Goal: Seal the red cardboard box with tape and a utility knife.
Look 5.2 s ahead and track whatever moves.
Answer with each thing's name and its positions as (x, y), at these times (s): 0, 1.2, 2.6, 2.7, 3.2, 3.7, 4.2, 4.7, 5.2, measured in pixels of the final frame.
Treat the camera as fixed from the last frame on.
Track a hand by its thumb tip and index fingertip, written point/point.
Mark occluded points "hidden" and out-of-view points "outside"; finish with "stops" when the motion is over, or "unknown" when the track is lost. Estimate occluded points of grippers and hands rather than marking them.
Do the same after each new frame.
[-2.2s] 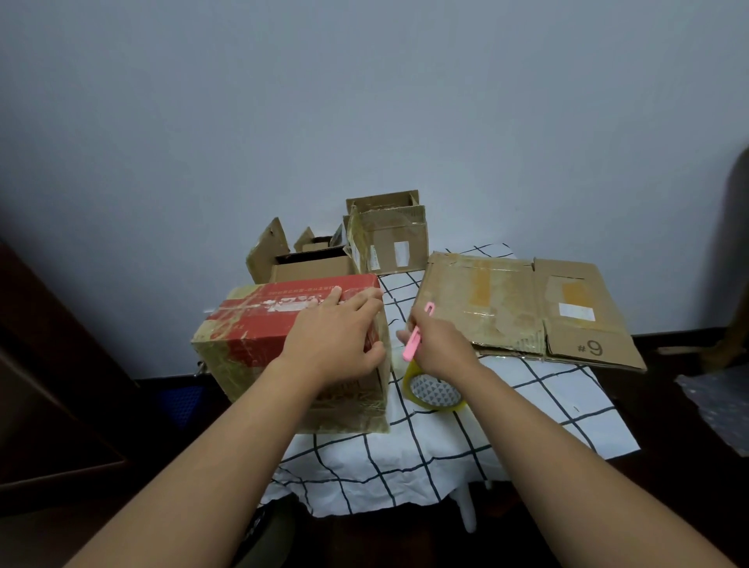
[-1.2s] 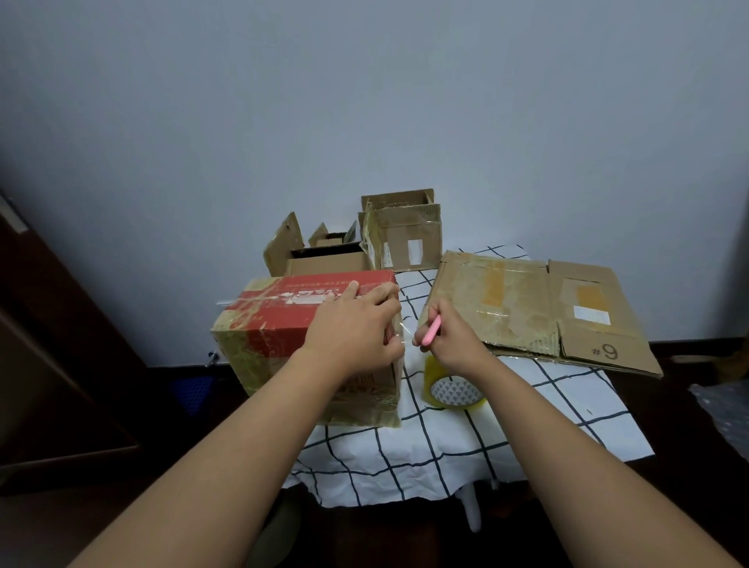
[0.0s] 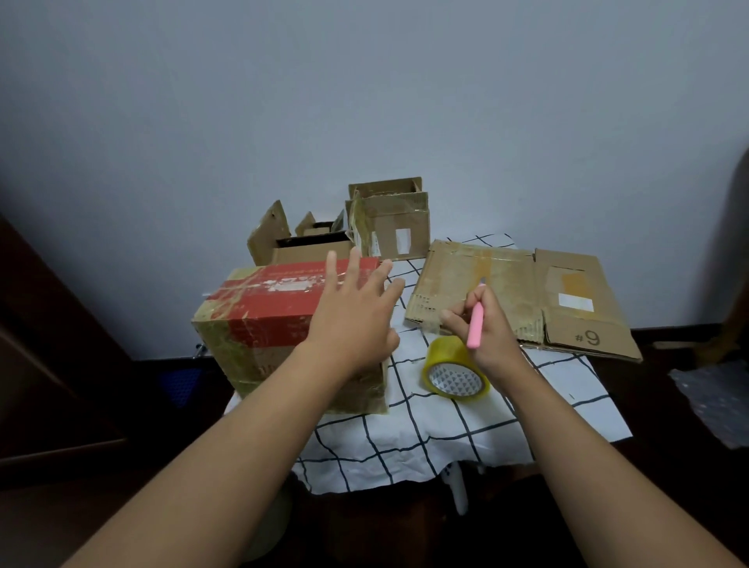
yellow tape roll: (455, 369) (459, 373) (321, 490) (322, 485) (351, 419) (379, 405) (343, 383) (337, 383) (332, 368)
pink utility knife: (476, 322) (486, 309) (359, 285) (355, 278) (430, 371) (425, 406) (396, 351) (386, 345) (388, 333)
left hand: (397, 325)/(402, 272) (431, 281)/(434, 288) (326, 367)/(337, 375) (322, 356)/(335, 365) (336, 255)/(363, 246) (350, 228)/(343, 236) (362, 244)/(349, 247) (368, 239)/(362, 242) (372, 244)/(367, 249)
right hand: (443, 315)/(465, 310) (445, 302)/(473, 299) (321, 312)/(352, 290) (330, 320)/(346, 291) (375, 370)/(410, 364) (379, 394)/(411, 395) (347, 348)/(388, 352) (340, 342)/(384, 348) (335, 332)/(383, 341)

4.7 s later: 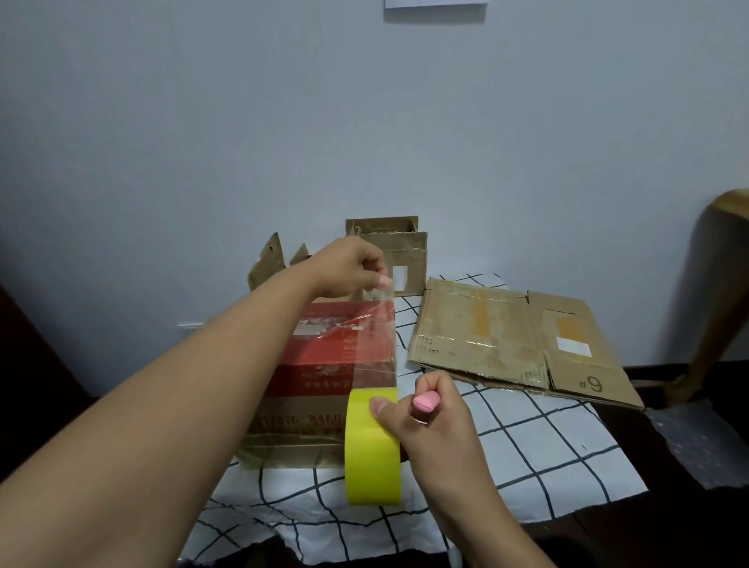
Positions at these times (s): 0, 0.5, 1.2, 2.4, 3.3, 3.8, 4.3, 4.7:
yellow tape roll: (373, 446) (368, 429) (386, 426) (385, 426) (388, 472) (373, 472) (385, 481) (386, 475)
pink utility knife: (426, 403) (429, 390) (443, 384) (436, 385) (418, 426) (410, 432) (423, 445) (424, 439)
left hand: (388, 282)/(382, 285) (389, 287)/(384, 291) (398, 289)/(390, 292) (389, 300)/(390, 304) (403, 312)/(392, 288) (395, 299)/(374, 320) (344, 372)/(330, 349) (375, 396)/(365, 380)
right hand: (375, 398)/(424, 406) (370, 387)/(423, 399) (389, 380)/(435, 394) (390, 379)/(429, 394) (381, 418)/(414, 433) (376, 418)/(405, 440) (388, 441)/(409, 451) (390, 432)/(412, 444)

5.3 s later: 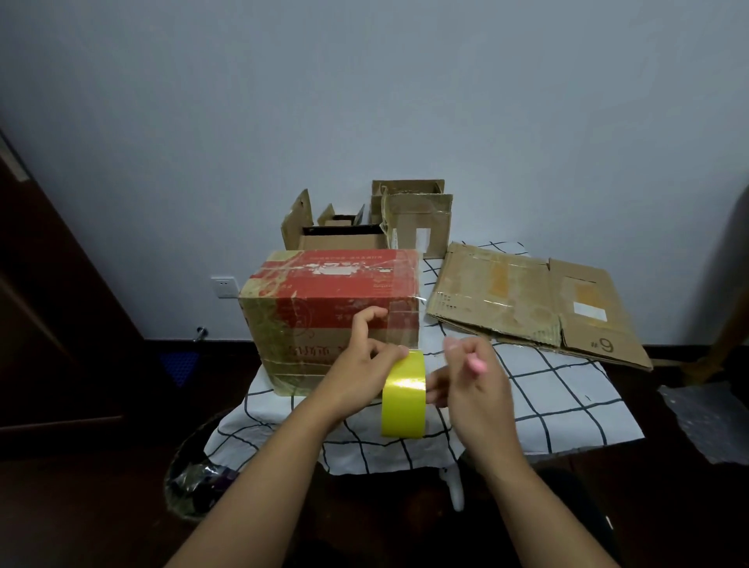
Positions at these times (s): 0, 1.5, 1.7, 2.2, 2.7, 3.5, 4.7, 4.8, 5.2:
yellow tape roll: (404, 394) (401, 392) (399, 386) (394, 389) (396, 386) (392, 408) (362, 216) (369, 224) (363, 196)
pink utility knife: (475, 364) (467, 309) (466, 309) (468, 308) (514, 319) (447, 296) (459, 258) (457, 259) (450, 270)
left hand: (404, 342)/(389, 309) (403, 339)/(388, 322) (396, 337)/(396, 351) (395, 327)/(399, 347) (393, 324)/(396, 347) (394, 345)/(395, 366) (344, 151)/(353, 178) (354, 170)/(364, 185) (365, 151)/(361, 164)
right hand: (446, 337)/(447, 363) (438, 301)/(432, 312) (438, 302)/(431, 312) (437, 301)/(432, 310) (489, 301)/(479, 302) (420, 298)/(441, 296) (429, 257)/(450, 259) (423, 259)/(445, 259) (420, 262)/(444, 267)

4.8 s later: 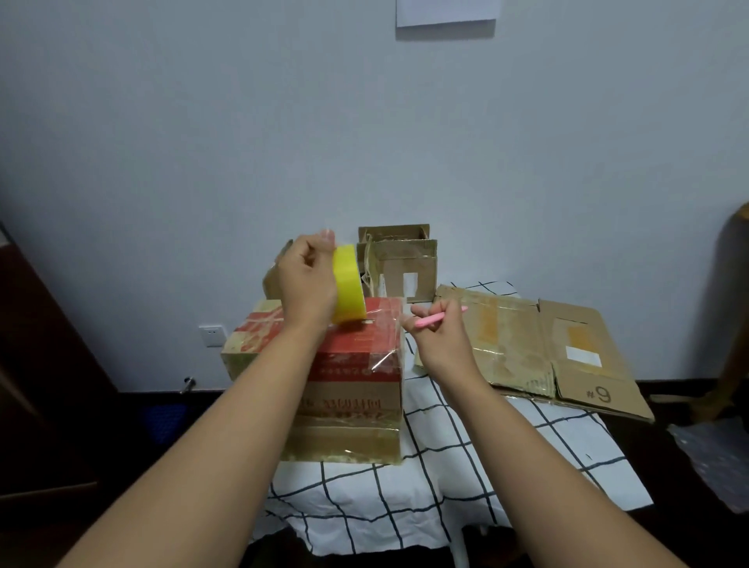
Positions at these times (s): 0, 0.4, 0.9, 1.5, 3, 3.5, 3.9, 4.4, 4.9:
yellow tape roll: (345, 283) (338, 257) (325, 302) (322, 306) (325, 310) (316, 309) stops
pink utility knife: (438, 316) (431, 327) (426, 302) (377, 311) (429, 342) (432, 348) (429, 351) (422, 347) (426, 378)
left hand: (328, 233)/(337, 248) (336, 217)/(334, 227) (362, 308)/(356, 309) (347, 316)/(360, 272) (327, 326)/(335, 270) (362, 338)/(340, 305) (373, 351)/(373, 340) (375, 354)/(371, 339) (384, 355)/(381, 340)
right hand: (403, 316)/(425, 317) (400, 320)/(425, 324) (383, 312)/(410, 298) (353, 327)/(359, 315) (380, 342)/(414, 340) (394, 341)/(419, 345) (392, 353)/(407, 346) (385, 359)/(401, 349) (395, 370)/(407, 372)

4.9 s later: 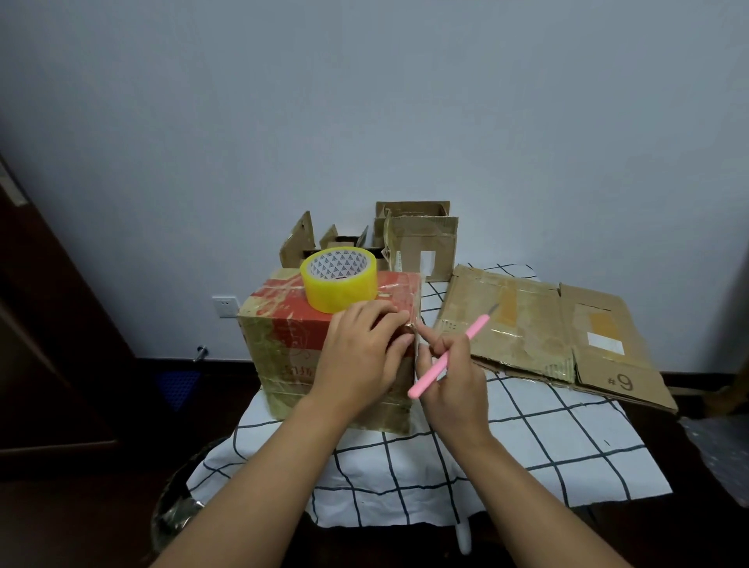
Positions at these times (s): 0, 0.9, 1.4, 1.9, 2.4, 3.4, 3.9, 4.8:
red cardboard box: (331, 348) (331, 348) (331, 348) (331, 348) (331, 348) (331, 348) (327, 359) (392, 336)
yellow tape roll: (339, 279) (339, 279) (339, 279) (339, 279) (339, 279) (303, 352) (291, 457) (302, 413)
pink utility knife: (449, 356) (453, 296) (439, 272) (438, 311) (449, 355) (320, 249) (403, 303) (510, 312)
left hand: (405, 331)/(402, 316) (415, 322)/(413, 314) (415, 324)/(413, 316) (411, 328)/(404, 316) (384, 340)/(401, 312) (314, 315)/(312, 268) (267, 386)/(267, 401) (289, 353)/(290, 355)
right hand: (416, 347)/(430, 350) (437, 299)/(446, 296) (419, 275)/(429, 272) (421, 302)/(430, 309) (422, 357)/(431, 354) (309, 287)/(298, 264) (335, 332)/(375, 304) (457, 304)/(493, 303)

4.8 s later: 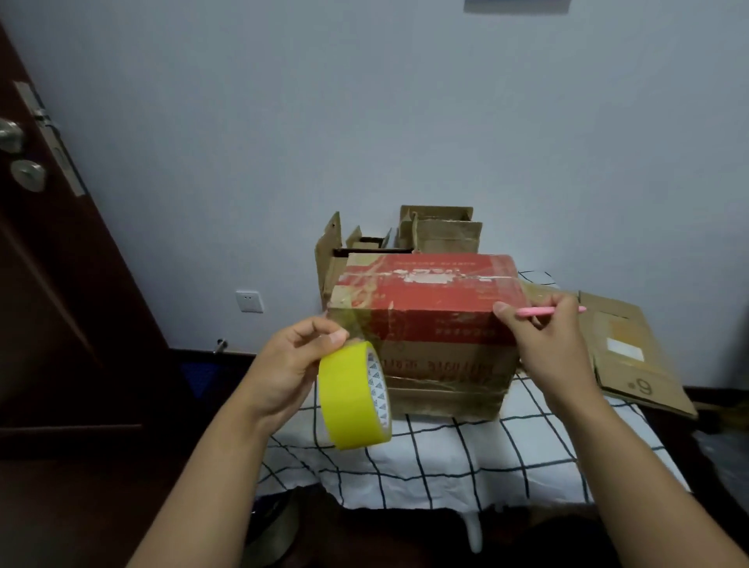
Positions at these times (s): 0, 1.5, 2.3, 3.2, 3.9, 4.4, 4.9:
red cardboard box: (426, 331) (491, 357) stops
yellow tape roll: (353, 394) (444, 467) (410, 416) (401, 402) (408, 416) stops
pink utility knife: (548, 310) (495, 438) (464, 402) (451, 388) (463, 414) stops
left hand: (343, 338)/(343, 340) (384, 282)/(390, 311) (402, 250)/(403, 258) (405, 256)/(404, 264) (405, 265)/(405, 275) (404, 270)/(404, 282) (403, 270)/(403, 281)
right hand: (497, 301)/(530, 302) (442, 424)/(483, 443) (407, 404)/(453, 394) (411, 381)/(450, 390) (412, 419)/(443, 419) (420, 421)/(451, 420) (427, 420)/(453, 419)

